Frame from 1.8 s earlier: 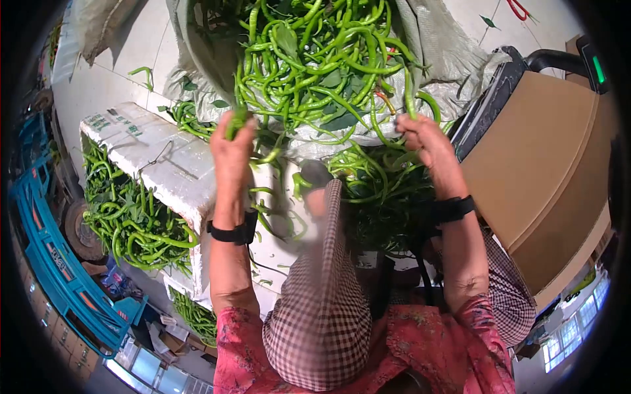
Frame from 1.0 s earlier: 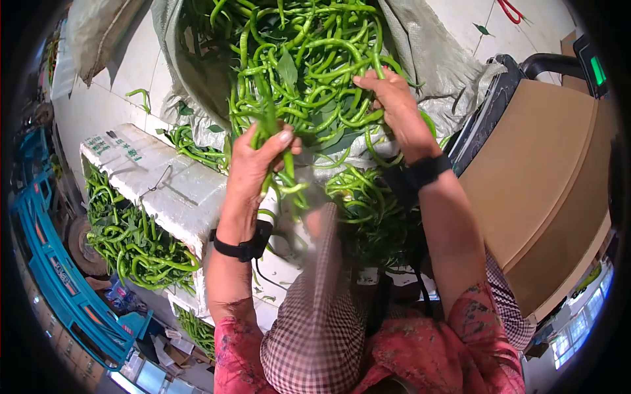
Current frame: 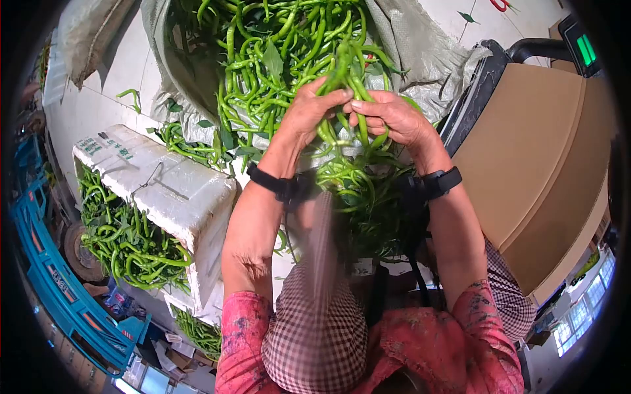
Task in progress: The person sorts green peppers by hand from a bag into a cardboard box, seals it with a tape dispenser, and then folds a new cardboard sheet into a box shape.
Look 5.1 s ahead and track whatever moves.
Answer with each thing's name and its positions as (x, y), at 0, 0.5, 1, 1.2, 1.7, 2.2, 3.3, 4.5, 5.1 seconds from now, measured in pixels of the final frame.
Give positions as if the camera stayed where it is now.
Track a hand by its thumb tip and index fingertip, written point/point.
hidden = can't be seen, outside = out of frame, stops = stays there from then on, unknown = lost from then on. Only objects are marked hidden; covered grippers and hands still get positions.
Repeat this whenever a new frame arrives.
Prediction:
bunch of green peppers: (338, 87) (324, 110) (241, 149) (210, 151) (198, 204) (239, 223) (276, 180) (209, 314) (220, 356)
slender green pepper: hidden (345, 114) (450, 97) (484, 72) (392, 73) stops
left hand: (348, 92)/(350, 87) (336, 135)/(335, 117) (244, 179)/(261, 146) (209, 181)/(224, 147) (188, 234)/(201, 198) (256, 260)/(254, 199) (275, 193)/(278, 151) (196, 349)/(182, 318) (217, 383)/(207, 368)
right hand: (356, 103)/(347, 106) (353, 149)/(347, 116) (458, 160)/(438, 134) (498, 143)/(479, 110) (398, 177)/(397, 162) (341, 308)/(352, 293) (412, 255)/(414, 247) (353, 251)/(358, 238) (379, 248)/(381, 238)

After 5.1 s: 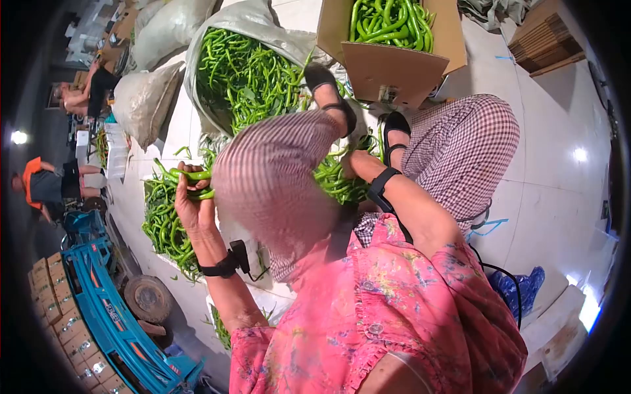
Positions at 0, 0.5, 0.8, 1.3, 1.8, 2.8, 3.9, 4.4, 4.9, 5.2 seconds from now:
bunch of green peppers: (193, 179) (153, 151) (202, 65) outside outside hidden hidden hidden hidden hidden
cardboard box: (391, 44) (391, 44) (391, 44) (391, 44) (391, 44) (396, 25) (386, 32) stops
left hand: (180, 176)/(182, 162) (137, 151)/(138, 130) (183, 49)/(201, 25) outside outside (337, 9)/(337, 13) (330, 22)/(332, 28) stops
right hand: (348, 172)/(349, 166) (362, 162)/(358, 146) (397, 78)/(376, 12) (378, 15)/outside outside (450, 11)/(446, 17) (444, 8)/(450, 4) outside/(404, 0) outside outside

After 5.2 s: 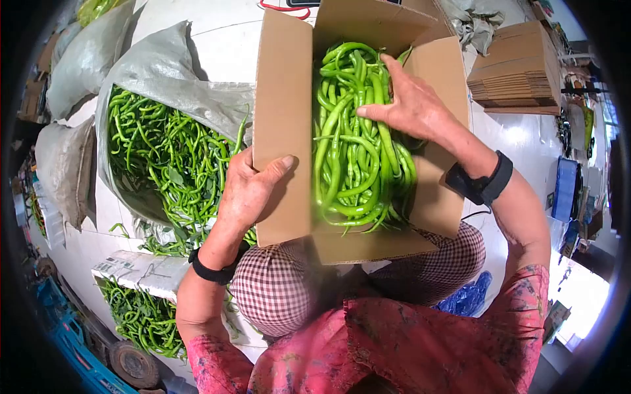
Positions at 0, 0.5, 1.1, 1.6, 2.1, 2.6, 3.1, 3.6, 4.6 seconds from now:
left hand: (290, 160)/(290, 153) (289, 157)/(292, 152) (289, 159)/(284, 143) (342, 214)/(356, 186) (346, 222)/(353, 209) (352, 233)/(373, 202) (324, 165)/(322, 109) (312, 168)/(294, 99) (293, 150)/(269, 85)
right hand: (367, 99)/(388, 43) (387, 80)/(396, 54) (387, 93)/(391, 70) (391, 226)/(395, 213) (407, 190)/(405, 177) (393, 144)/(391, 105) (326, 140)/(328, 86) (349, 128)/(350, 74) (409, 125)/(411, 82)

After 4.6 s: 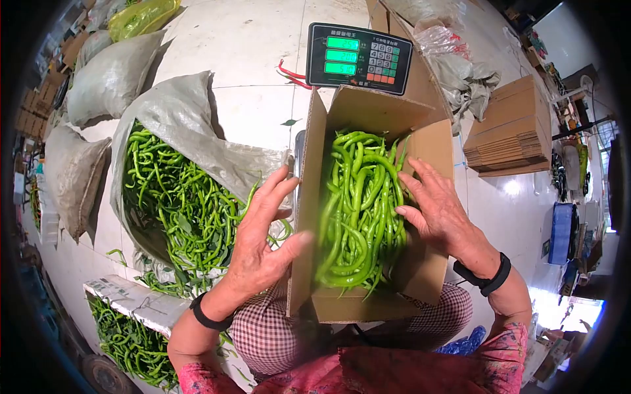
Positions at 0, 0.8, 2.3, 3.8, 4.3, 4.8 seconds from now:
long curved green pepper: (380, 161) (394, 159) (363, 119) (369, 139) stops
left hand: (309, 236)/(292, 180) (308, 236)/(311, 181) (312, 227)/(312, 198) (296, 268)/(302, 233) (174, 328)/(175, 309) (282, 303)/(297, 269)
right hand: (402, 211)/(407, 174) (421, 173)/(419, 170) (396, 135)/(384, 122) (403, 154)/(401, 136) (396, 200)/(398, 180) (327, 190)/(338, 177)

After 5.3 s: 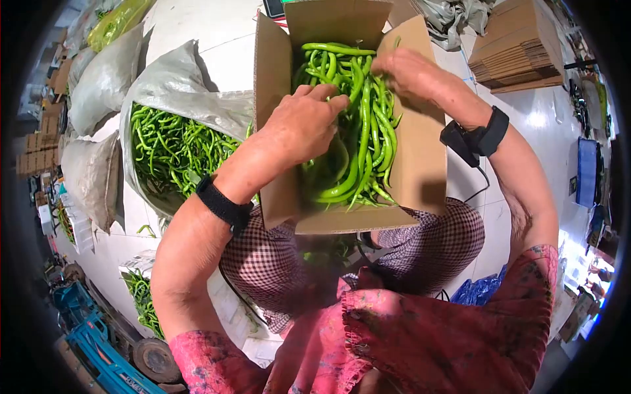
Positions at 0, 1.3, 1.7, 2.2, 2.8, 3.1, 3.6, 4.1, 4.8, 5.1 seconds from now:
cardboard box: (350, 120) (348, 119) (350, 131) (346, 132) (343, 137) (342, 127) (347, 120) (348, 119) (345, 123) (338, 124)
left hand: (330, 126)/(344, 96) (319, 82)/(325, 34) (318, 91)/(335, 60) (343, 107)/(353, 68) (345, 132)/(349, 77) (340, 140)/(343, 73) (336, 163)/(343, 83) (333, 167)/(367, 97) (333, 165)/(375, 100) (331, 164)/(374, 101)
right hand: (389, 79)/(375, 72) (365, 23)/outside (379, 78)/(371, 67) (373, 175)/(365, 132) (366, 241)/(334, 196) (358, 182)/(352, 159) (360, 175)/(358, 144) (362, 173)/(358, 150) (414, 114)/(422, 115) (398, 106)/(399, 107)

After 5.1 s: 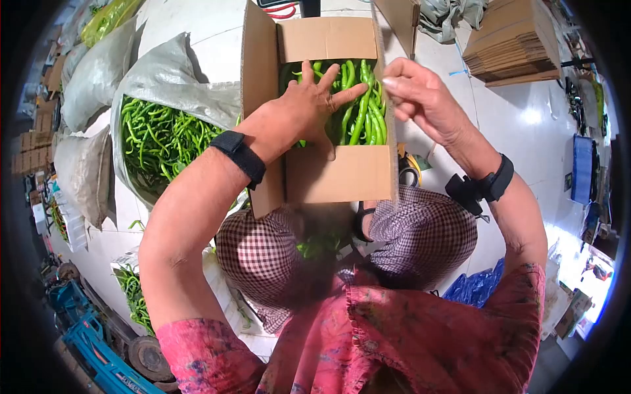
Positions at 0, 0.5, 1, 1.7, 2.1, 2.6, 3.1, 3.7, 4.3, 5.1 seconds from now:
cardboard box: (327, 108) (325, 111) (327, 112) (334, 114) (337, 114) (336, 118) (336, 116) (339, 112) stops
yellow tape dispenser: (408, 169) (408, 169) (408, 169) (408, 169) (408, 169) (408, 169) (410, 156) (438, 42) (282, 61) (277, 70)
left hand: (321, 152)/(366, 86) (315, 111)/(327, 57) (290, 37)/(277, 21) (342, 69)/(327, 36) (347, 69)/(338, 37) (358, 50)/(354, 23) (359, 50)/(362, 26) (359, 95)/(367, 76) (286, 68)/(300, 84) (267, 102)/(268, 117)
right hand: (390, 86)/(391, 89) (357, 94)/(354, 71) (329, 93)/(318, 69) (348, 74)/(339, 59) (353, 70)/(344, 43) (434, 113)/(434, 106) (414, 170)/(419, 157) (419, 103)/(427, 59) (356, 101)/(345, 55) (365, 103)/(354, 69)

